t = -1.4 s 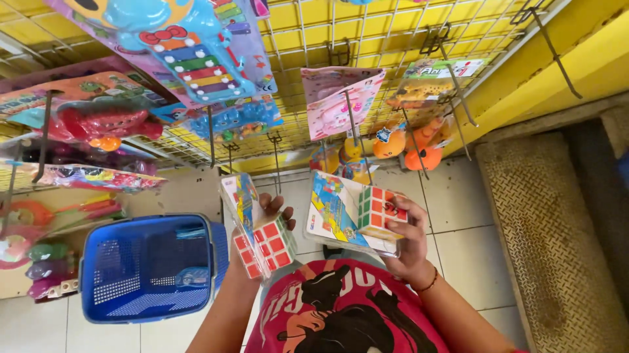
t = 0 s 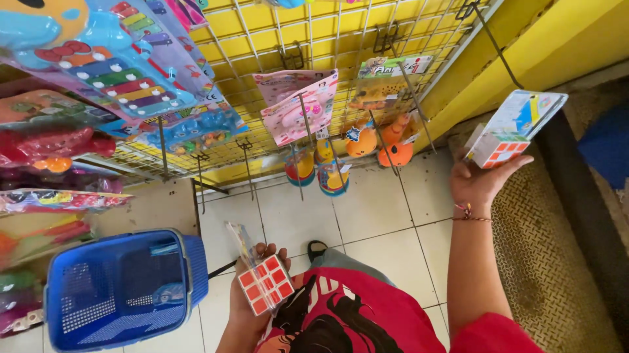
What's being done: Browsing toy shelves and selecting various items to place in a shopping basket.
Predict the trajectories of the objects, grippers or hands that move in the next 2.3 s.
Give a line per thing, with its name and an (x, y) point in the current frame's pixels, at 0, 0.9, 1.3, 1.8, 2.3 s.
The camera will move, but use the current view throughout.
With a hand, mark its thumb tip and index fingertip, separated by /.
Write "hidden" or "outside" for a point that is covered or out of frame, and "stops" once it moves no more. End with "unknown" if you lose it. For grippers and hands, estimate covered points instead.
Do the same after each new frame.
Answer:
packaged puzzle cube: (260, 276) (261, 276) (270, 273) (282, 279) (268, 281)
packaged puzzle cube: (511, 132) (505, 134) (404, 184) (291, 238) (278, 245)
left hand: (249, 252)/(263, 250) (251, 259)/(262, 255) (257, 253)/(266, 251) (265, 257)/(271, 247) (249, 269)/(259, 261)
right hand: (535, 159)/(496, 135) (531, 155)/(482, 140) (436, 189)/(409, 181) (314, 242)/(312, 226) (280, 225)/(281, 220)

